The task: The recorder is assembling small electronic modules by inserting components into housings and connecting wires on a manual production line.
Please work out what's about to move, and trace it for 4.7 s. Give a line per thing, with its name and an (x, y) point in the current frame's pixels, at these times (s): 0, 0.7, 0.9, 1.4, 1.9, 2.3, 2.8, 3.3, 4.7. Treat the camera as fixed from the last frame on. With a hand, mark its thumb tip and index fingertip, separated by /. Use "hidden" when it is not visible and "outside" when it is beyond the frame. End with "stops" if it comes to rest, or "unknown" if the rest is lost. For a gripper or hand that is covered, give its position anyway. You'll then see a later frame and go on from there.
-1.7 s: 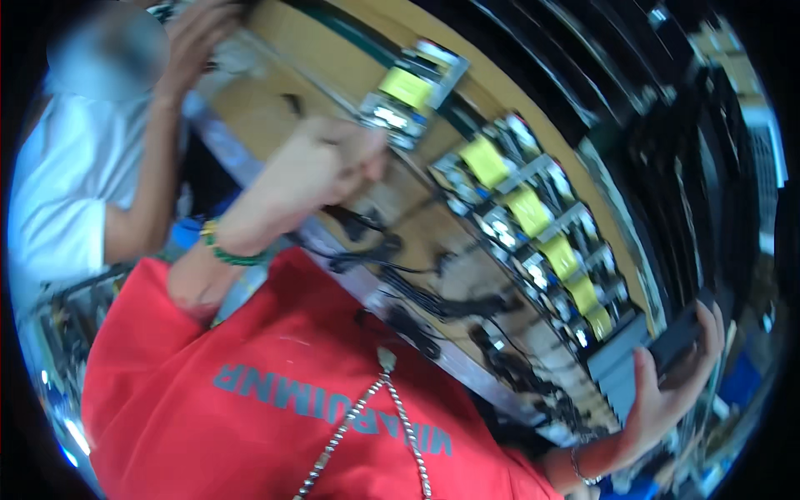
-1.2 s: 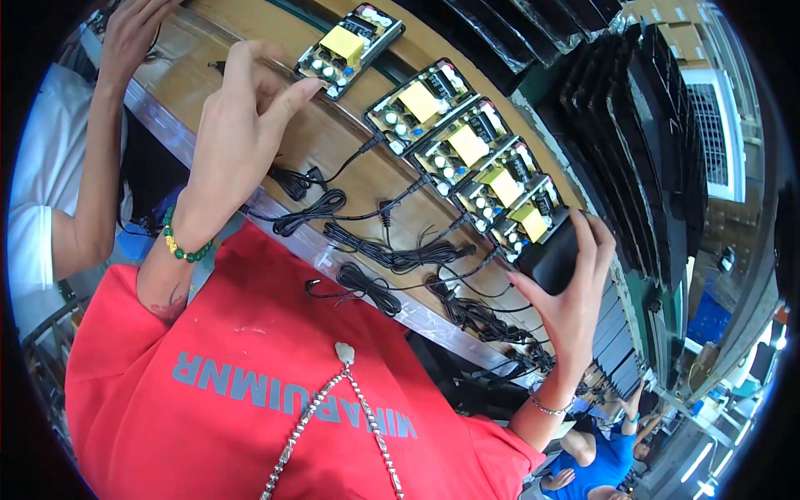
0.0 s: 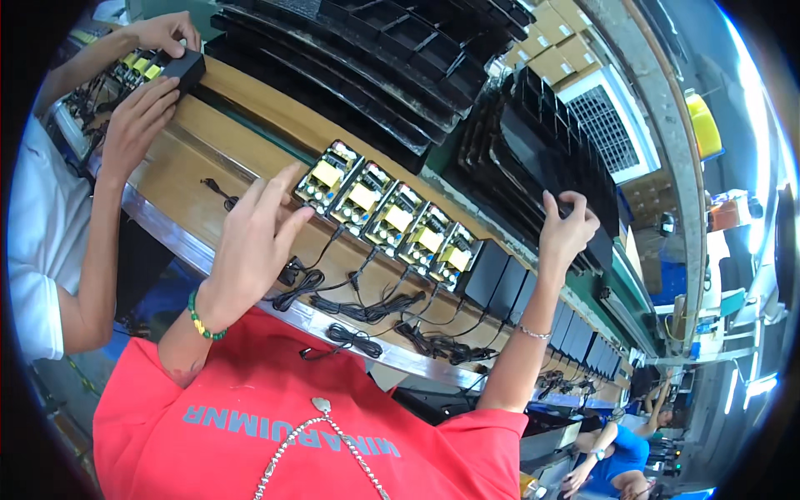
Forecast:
black plastic adapter cover: (559, 187) (524, 230) (464, 264) (457, 259) (458, 257) (460, 252) (461, 260) stops
black plastic adapter cover: hidden hidden hidden hidden hidden hidden (582, 203) (566, 222) (430, 249)
left hand: (296, 210)/(297, 170) (229, 219)/(234, 201) (231, 218)/(237, 200) (233, 217)/(240, 203) (231, 218)/(240, 208) (231, 216)/(240, 206) (232, 218)/(240, 212) (224, 215)/(232, 209) (238, 225)/(249, 220)
right hand: (554, 195)/(572, 195) (524, 260)/(555, 237) (476, 299)/(461, 258) (455, 290)/(480, 214) (454, 293)/(482, 216) (452, 291)/(478, 215) (576, 207)/(605, 213) (547, 230)/(589, 208) (443, 217)/(477, 210)

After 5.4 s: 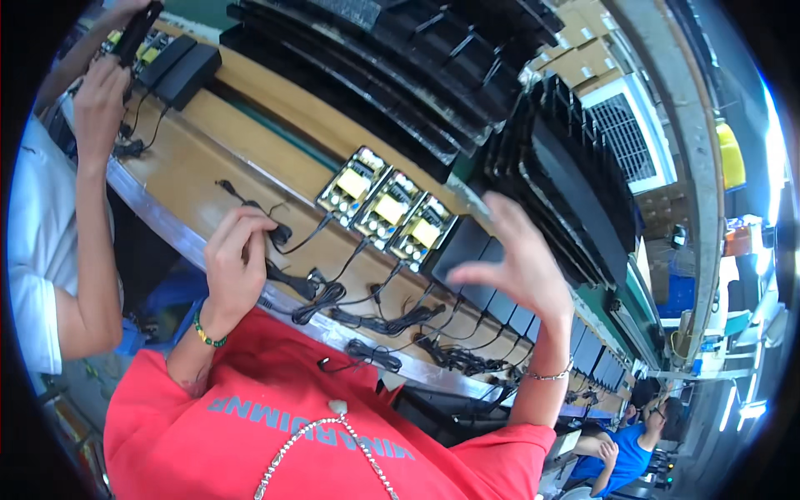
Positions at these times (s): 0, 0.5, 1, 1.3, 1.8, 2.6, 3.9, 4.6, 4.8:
black plastic adapter cover: hidden (556, 147) (448, 213) (415, 236) (426, 233) stops
black plastic adapter cover: hidden hidden hidden hidden hidden (546, 129) (394, 211) (391, 213) (395, 207)
right hand: (471, 252)/(503, 187) (540, 161)/(560, 160) (450, 273)/(433, 232) (420, 275)/(435, 204) (426, 266)/(466, 190) (518, 151)/(549, 135) (429, 167)/(445, 164) (391, 244)/(424, 163) (407, 214)/(443, 146)

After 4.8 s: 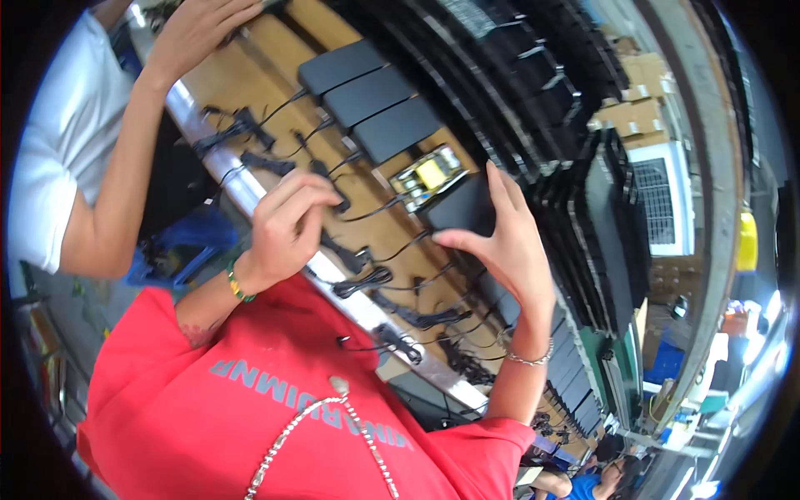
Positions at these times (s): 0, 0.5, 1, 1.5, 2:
black plastic adapter cover: hidden (598, 202) (604, 207) (573, 196) (428, 170)
left hand: (311, 197)/(328, 199) (310, 200)/(325, 205) (312, 201)/(327, 205) (318, 203)/(331, 204) (323, 210)/(336, 208)
right hand: (462, 218)/(509, 165) (601, 216)/(619, 224) (593, 223)/(625, 214) (574, 222)/(613, 196) (421, 199)/(426, 132)

